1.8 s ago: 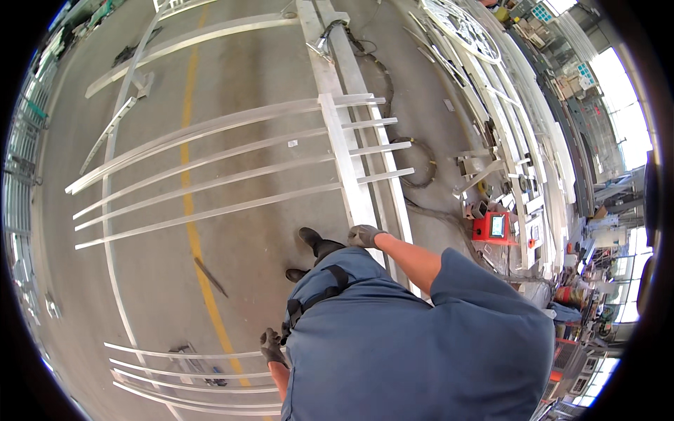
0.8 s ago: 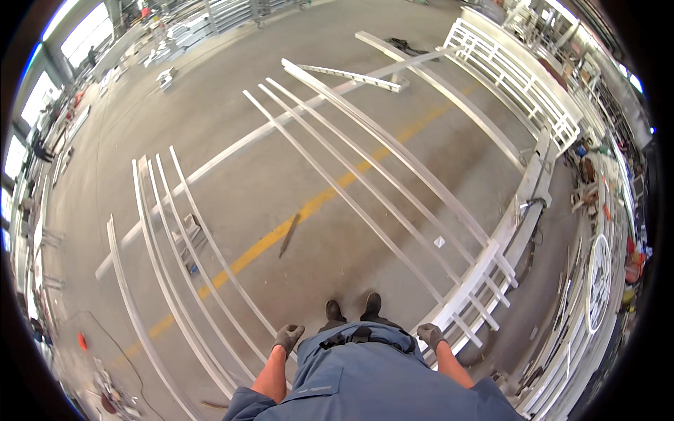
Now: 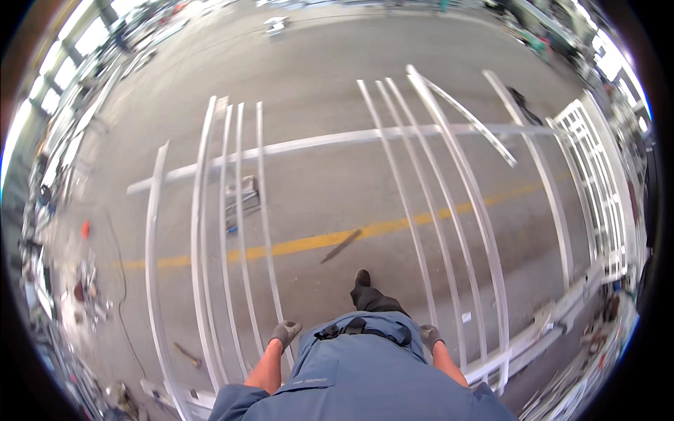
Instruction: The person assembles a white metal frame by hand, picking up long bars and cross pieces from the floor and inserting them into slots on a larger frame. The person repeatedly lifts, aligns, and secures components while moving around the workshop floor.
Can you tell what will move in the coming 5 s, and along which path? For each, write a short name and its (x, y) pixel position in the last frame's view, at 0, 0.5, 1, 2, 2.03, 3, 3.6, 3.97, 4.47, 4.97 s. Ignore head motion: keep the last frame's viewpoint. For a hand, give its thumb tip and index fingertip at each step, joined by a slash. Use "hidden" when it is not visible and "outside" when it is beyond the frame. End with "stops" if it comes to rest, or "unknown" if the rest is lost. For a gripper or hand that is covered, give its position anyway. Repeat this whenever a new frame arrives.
left hand: (301, 325)/(293, 325) (291, 288)/(287, 293) (260, 218)/(259, 224) (269, 132)/(266, 136) (271, 128)/(268, 132) (278, 73)/(274, 74) outside outside outside outside
right hand: (415, 330)/(415, 331) (418, 214)/(420, 217) (394, 230)/(398, 232) (393, 171)/(394, 177) (391, 176)/(391, 182) (361, 92)/(365, 97) (371, 81)/(373, 87) (390, 76)/(391, 80) (425, 72)/(425, 76) (437, 97)/(435, 103)

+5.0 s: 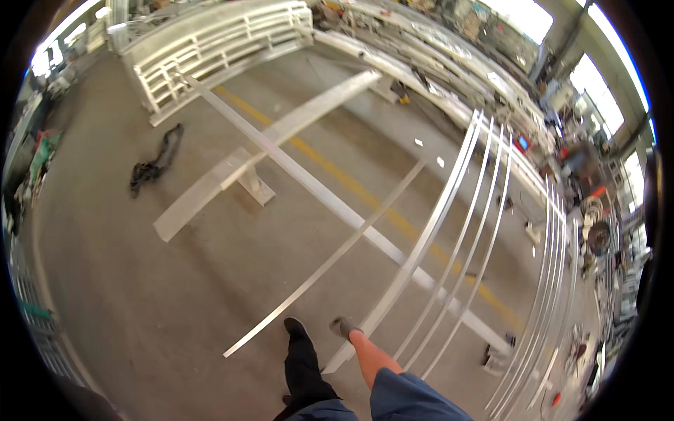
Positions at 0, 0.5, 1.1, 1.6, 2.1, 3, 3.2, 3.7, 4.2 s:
slotted metal cross bar: (337, 256) (353, 250) (303, 265) (210, 369) outside outside (409, 420) outside outside
left hand: (83, 307)/(16, 165) (183, 299)/(178, 278) (202, 336)/(192, 310) outside/(179, 414) outside/(241, 410) (356, 398)/(355, 400) (366, 390)/(364, 392) (355, 388)/(349, 389) (344, 403)/(343, 403)
right hand: (330, 323)/(334, 321) (321, 268)/(335, 271) (234, 311)/(245, 316) (206, 405)/(216, 392) outside outside outside outside outside

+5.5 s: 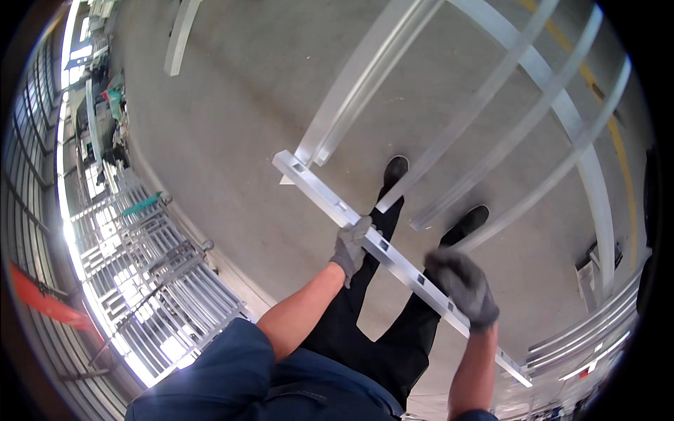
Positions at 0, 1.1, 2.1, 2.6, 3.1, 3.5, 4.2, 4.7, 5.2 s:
slotted metal cross bar: (400, 266) (430, 292) (430, 286) (440, 287) (432, 289) (431, 290) (439, 287) (423, 212) (459, 271)
long rectangular metal tube: (384, 63) (470, 88) (466, 94) (468, 99) (483, 88) (489, 70) (506, 33) (512, 23) (443, 33)
left hand: (368, 218)/(373, 222) (398, 244)/(390, 237) (401, 238)/(394, 227) (412, 230)/(400, 222) (412, 229)/(407, 217) (408, 213)/(406, 204) (416, 201)/(411, 193) (418, 198)/(417, 187) (411, 220)/(415, 210)
right hand: (443, 273)/(437, 255) (386, 185)/(385, 170) (384, 186)/(383, 180) (401, 184)/(394, 168) (403, 169)/(399, 160) (405, 159)/(402, 153) (410, 141)/(400, 141) (415, 136)/(406, 140) (453, 200)/(448, 188)

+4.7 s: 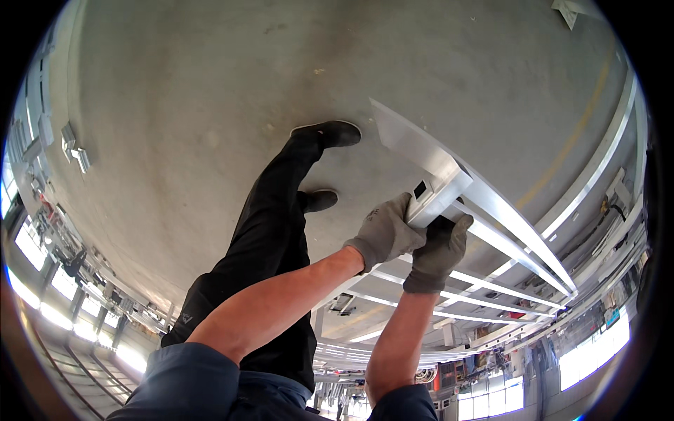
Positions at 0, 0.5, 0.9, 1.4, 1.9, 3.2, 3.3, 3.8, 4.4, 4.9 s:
slotted metal cross bar: (405, 229) (359, 273) (331, 332) (238, 205) (238, 205) (238, 205) (238, 205) (289, 352) (289, 346) (288, 340)
long rectangular metal tube: (513, 250) (503, 191) (503, 191) (503, 191) (503, 191) (503, 191) (503, 191) hidden hidden hidden
long rectangular metal tube: hidden hidden (325, 350) (325, 350) (325, 350) (325, 350) (325, 350) (319, 352) (332, 359) (345, 364)
left hand: (426, 230)/(420, 212) (390, 219)/(382, 203) (328, 230)/(314, 200) (315, 334)/(309, 319) (308, 358)/(311, 351) (276, 366)/(271, 356) (277, 365)/(272, 356) (285, 361)/(284, 353) (290, 359)/(289, 351) (283, 357)/(283, 350)
right hand: (475, 221)/(455, 194) (427, 252)/(419, 232) (345, 332)/(343, 321) (285, 350)/(284, 342) (270, 347)/(268, 339) (310, 358)/(311, 356) (309, 356)/(309, 354) (300, 359)/(304, 358) stops

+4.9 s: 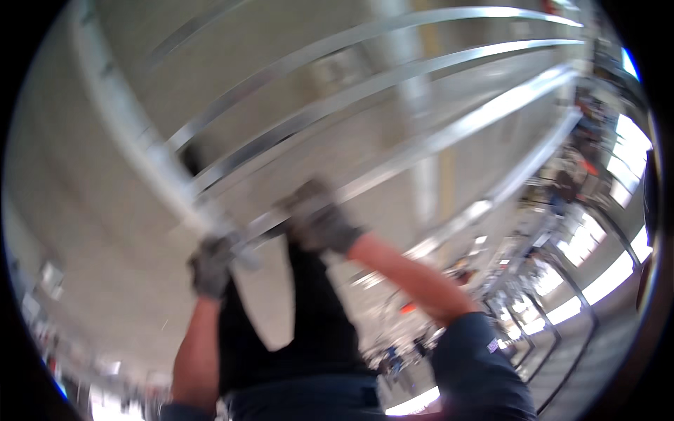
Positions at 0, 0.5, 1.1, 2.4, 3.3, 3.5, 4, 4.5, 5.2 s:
slotted metal cross bar: (126, 126) (111, 127) (154, 124) (159, 156) (172, 159) (163, 165) (160, 135) (156, 112) (142, 129)
long rectangular metal tube: (421, 153) (450, 113) (396, 177) (388, 169) (390, 174) (393, 173) (403, 162) stops
long thin metal bar: (379, 84) (379, 84) (379, 84) (379, 84) (379, 84) (379, 84) (379, 84) (385, 88) (392, 102)
left hand: (221, 248)/(218, 235) (206, 241)/(207, 226) (216, 221)/(222, 202) (221, 229)/(221, 209) (235, 230)/(234, 217) (238, 236)/(237, 223) (216, 230)/(208, 219) (240, 199)/(219, 202) (223, 211)/(214, 211)
right hand: (286, 229)/(284, 216) (274, 230)/(264, 210) (299, 219)/(287, 200) (291, 219)/(290, 208) (382, 165)/(374, 158) (379, 173)/(370, 166) (337, 198)/(324, 158) (305, 131)/(289, 120) (337, 132)/(312, 117)

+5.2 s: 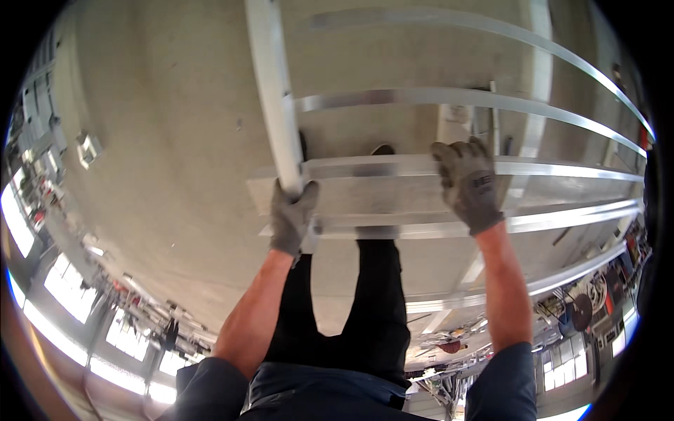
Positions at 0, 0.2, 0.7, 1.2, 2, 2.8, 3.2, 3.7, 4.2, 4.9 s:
slotted metal cross bar: (272, 68) (275, 81) (273, 78) (275, 77) (265, 68) (272, 41) (262, 28) (276, 37) (279, 32) (285, 30)
long thin metal bar: (500, 166) (474, 165) (473, 164) (479, 161) (499, 147) stops
long thin metal bar: (490, 100) (490, 100) (490, 100) (490, 100) (490, 100) (493, 80) (483, 84) (487, 67) (491, 68) (495, 79)
left hand: (315, 182)/(305, 177) (318, 184)/(307, 177) (314, 180)/(305, 175) (317, 184)/(309, 176) (307, 185)/(300, 177) (302, 102)/(291, 76) (311, 99)/(290, 79) (313, 96)/(305, 84) (318, 98)/(314, 89) (327, 102)/(312, 86)
right hand: (451, 169)/(439, 147) (450, 173)/(436, 147) (452, 170)/(438, 142) (450, 167)/(436, 143) (413, 150)/(410, 119) (419, 85)/(416, 81) (376, 91)/(375, 85) (385, 77)/(383, 71) (379, 76)/(376, 72) (386, 96)/(379, 83)

